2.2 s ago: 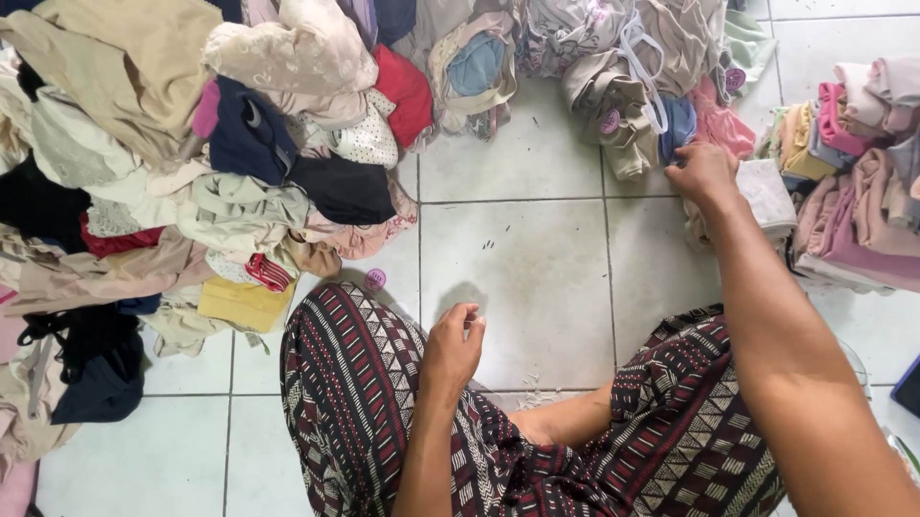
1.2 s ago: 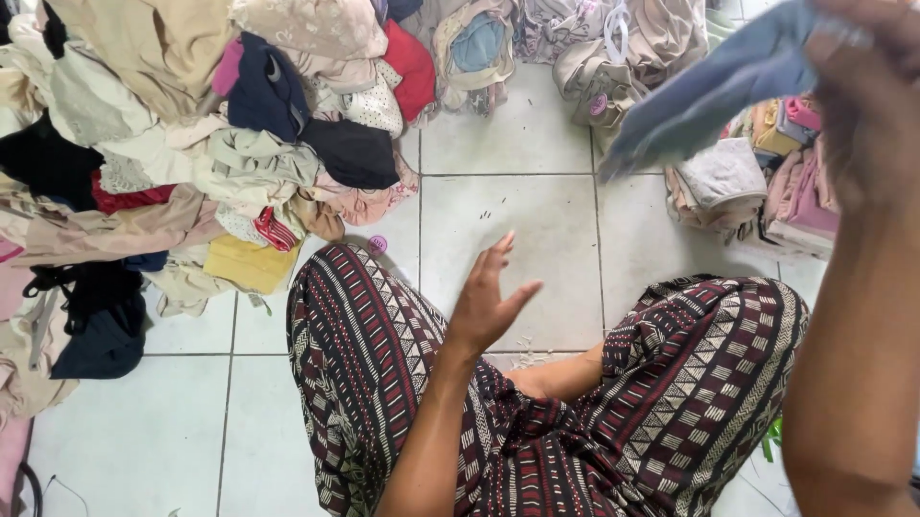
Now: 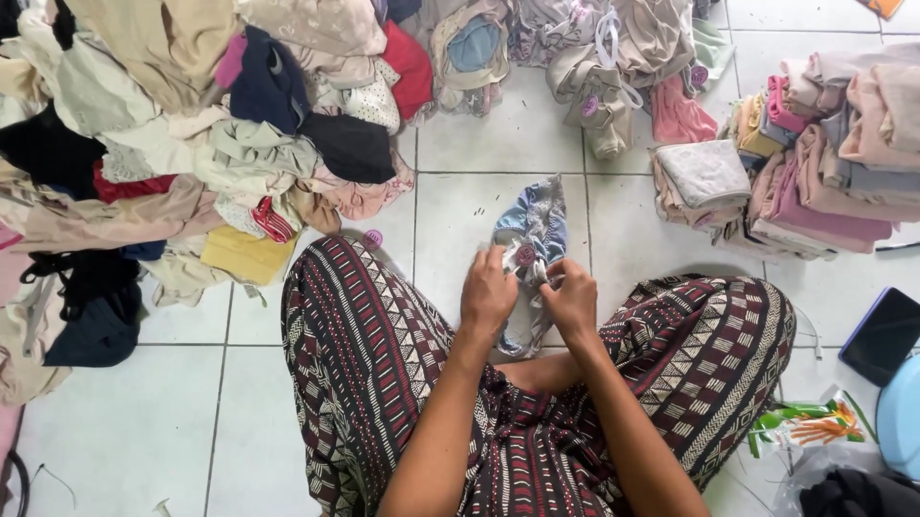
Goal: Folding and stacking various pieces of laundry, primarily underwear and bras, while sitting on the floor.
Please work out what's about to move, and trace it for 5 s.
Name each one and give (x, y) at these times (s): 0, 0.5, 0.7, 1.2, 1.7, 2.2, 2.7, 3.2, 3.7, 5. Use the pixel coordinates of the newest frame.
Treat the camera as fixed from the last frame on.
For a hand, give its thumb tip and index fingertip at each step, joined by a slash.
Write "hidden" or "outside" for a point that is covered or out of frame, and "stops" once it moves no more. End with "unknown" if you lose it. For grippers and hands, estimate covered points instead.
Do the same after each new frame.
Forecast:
light blue satin underwear: (530, 251) (575, 280) (562, 242) (529, 273) (538, 266) (544, 263) (560, 257) (546, 273) (550, 270) (522, 250)
left hand: (509, 276)/(507, 252) (500, 239)/(500, 250) (452, 238)/(453, 234) (479, 309)/(471, 301) (531, 302)/(517, 281) (488, 243)/(489, 256) (414, 250)/(443, 247) (445, 262)/(418, 264) (443, 261)/(429, 266) (451, 245)/(455, 232)
right hand: (547, 289)/(547, 278) (693, 249)/(684, 247) (731, 258)/(718, 238) (594, 311)/(591, 295) (559, 289)/(555, 273) (620, 260)/(618, 250) (692, 252)/(661, 243) (657, 268)/(647, 283) (652, 267)/(647, 258) (603, 216)/(601, 205)

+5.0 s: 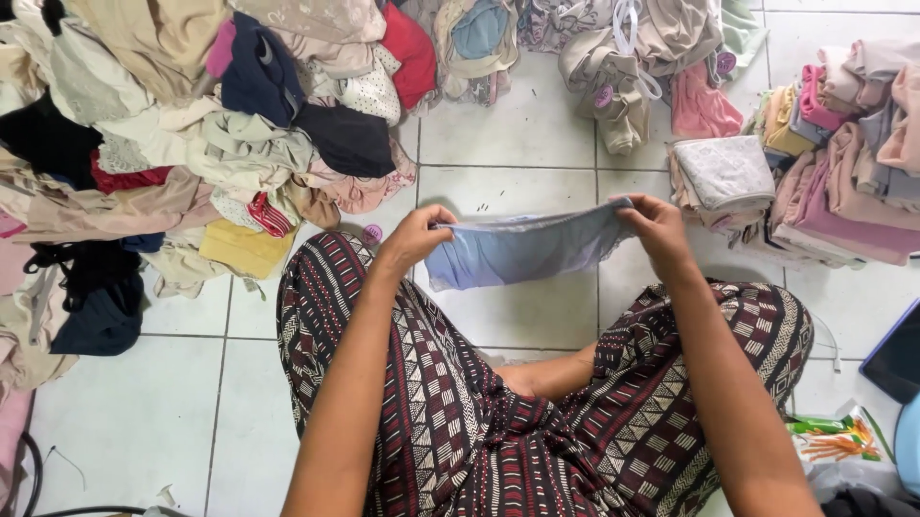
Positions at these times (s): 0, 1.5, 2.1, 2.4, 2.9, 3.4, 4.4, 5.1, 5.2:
light blue satin underwear: (528, 247) (526, 263) (522, 256) (528, 257) (525, 253) (522, 260) (550, 285) (570, 188) (532, 221)
left hand: (453, 241)/(458, 226) (442, 233)/(454, 232) (443, 226)/(443, 224) (442, 219)/(446, 212) (483, 275)/(478, 266) (483, 281)/(467, 265) (532, 265)/(536, 272) (557, 224)/(547, 212) (526, 259)/(520, 252)
right hand: (615, 212)/(613, 201) (594, 235)/(591, 227) (605, 227)/(609, 222) (609, 224)/(615, 204) (545, 271)/(569, 225) (516, 258)/(517, 228) (561, 264)/(560, 257) (574, 229)/(577, 215) (558, 265)/(559, 253)

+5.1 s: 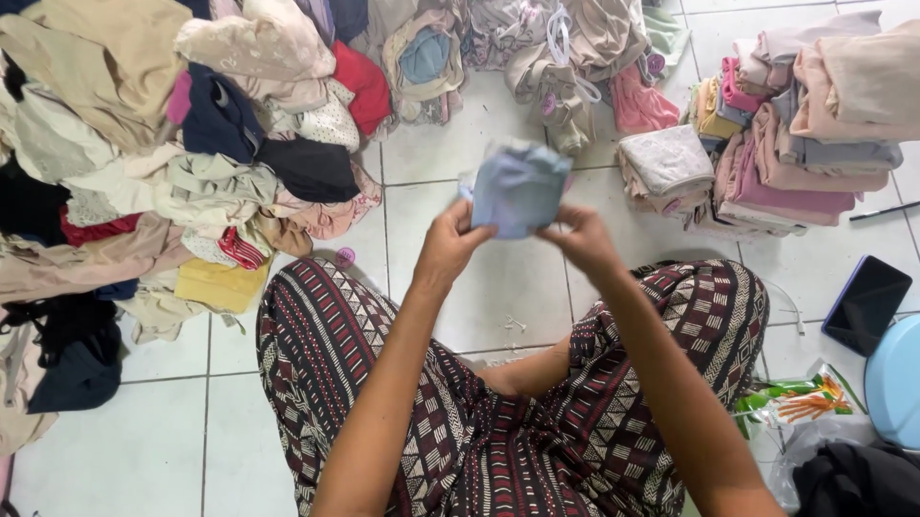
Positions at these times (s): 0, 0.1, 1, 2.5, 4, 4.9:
light blue satin underwear: (517, 190) (492, 226) (490, 244) (487, 256) (483, 271) (487, 261)
left hand: (509, 224)/(499, 214) (490, 263)/(484, 257) (486, 281)/(479, 267) (462, 294)/(467, 292) (461, 261)/(452, 249) (457, 252)/(454, 263)
right hand: (527, 227)/(529, 214) (521, 264)/(522, 254) (531, 268)/(519, 252) (519, 279)/(521, 259) (510, 265)/(509, 265) (510, 228)/(519, 245)

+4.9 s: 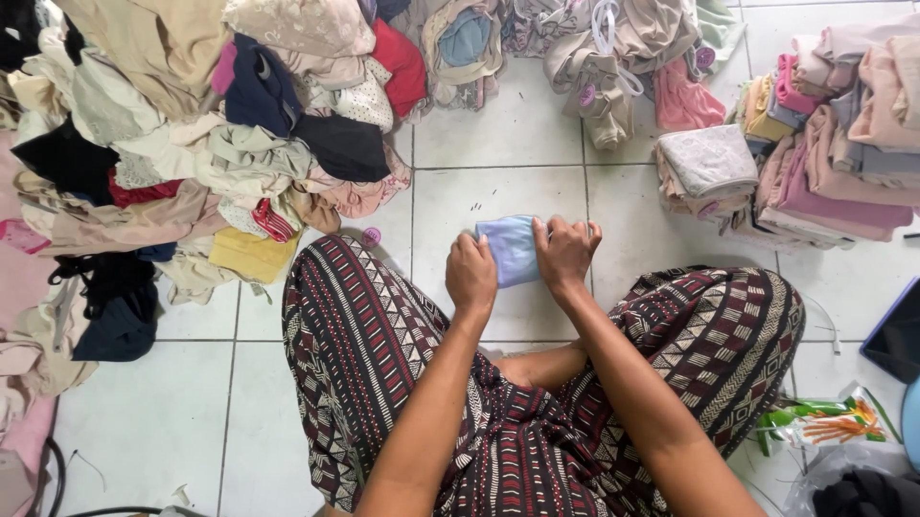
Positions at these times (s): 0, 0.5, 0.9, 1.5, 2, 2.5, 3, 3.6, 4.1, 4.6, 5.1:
light blue satin underwear: (510, 250) (501, 248) (501, 247) (501, 248) (513, 245) (517, 243) (521, 246) (524, 245) (520, 247) (522, 249) (530, 251)
left hand: (481, 237)/(477, 249) (473, 234)/(470, 242) (479, 227)/(478, 236) (470, 247)/(465, 254) (481, 238)/(479, 243) (486, 216)/(487, 226) (498, 223)/(492, 231) (500, 222)/(496, 226) (484, 263)/(480, 267) (500, 223)/(494, 232) (496, 231)/(491, 217)
right hand: (536, 218)/(544, 236) (510, 240)/(531, 201) (488, 287)/(519, 216) (478, 287)/(519, 214) (481, 281)/(537, 220) (494, 282)/(537, 218) (495, 285)/(538, 218) (496, 284)/(540, 218) (484, 285)/(540, 219) (485, 287)/(539, 220) (564, 245)/(596, 200)

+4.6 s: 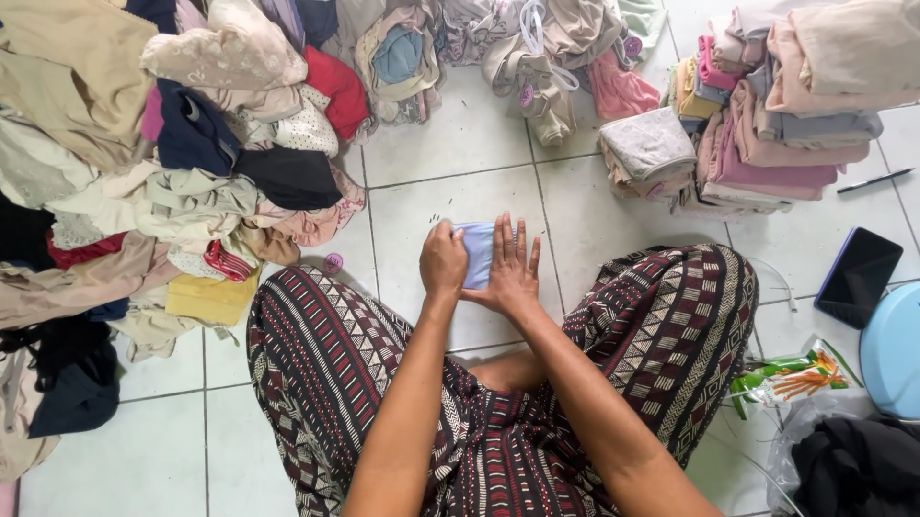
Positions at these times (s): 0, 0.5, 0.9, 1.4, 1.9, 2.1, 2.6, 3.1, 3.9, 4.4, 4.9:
light blue satin underwear: (482, 253) (488, 254) (489, 252) (483, 260) (474, 261) (463, 266) (551, 170) (654, 132) stops
cream beige underwear: (530, 86) (530, 86) (530, 86) (530, 86) (530, 86) (530, 86) (530, 86) (530, 86) (530, 86) (566, 43) (593, 23)
left hand: (459, 230)/(454, 239) (455, 238)/(448, 225) (518, 260)/(486, 223) (473, 256)/(449, 228) (392, 245)/(367, 244) (390, 248)/(372, 245) (401, 245)/(383, 243) (406, 244)/(382, 241) (416, 242)/(387, 239) stops
right hand: (454, 294)/(497, 221) (524, 243)/(548, 195) (531, 259)/(529, 246) (503, 261)/(520, 245) (486, 266)/(508, 260) (476, 269)/(493, 263) (564, 166)/(575, 165) (668, 136)/(692, 152) (533, 170)/(534, 159) (580, 27)/(587, 32) outside

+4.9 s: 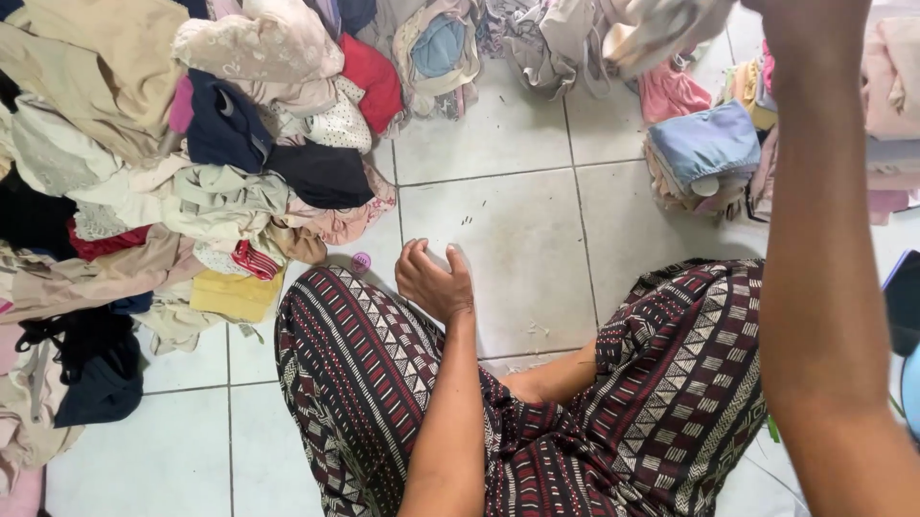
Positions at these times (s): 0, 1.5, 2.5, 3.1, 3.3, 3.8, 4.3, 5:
cream beige underwear: (666, 29) (506, 284) (565, 299) (548, 346) (544, 315) (559, 255) (548, 305) (550, 301)
left hand: (449, 250)/(425, 244) (502, 252)/(483, 232) (459, 295)/(452, 290) (540, 327)/(525, 267) (518, 295)/(509, 288) (396, 266)/(404, 259) (381, 313)/(395, 339) (403, 300)/(418, 301)
right hand: (761, 7)/outside (555, 320)/(548, 321) (704, 286)/(698, 243) (583, 289)/(564, 308) (598, 273)/(571, 282) (706, 245)/(680, 242) (685, 260)/(663, 264) (680, 289)/(685, 280)

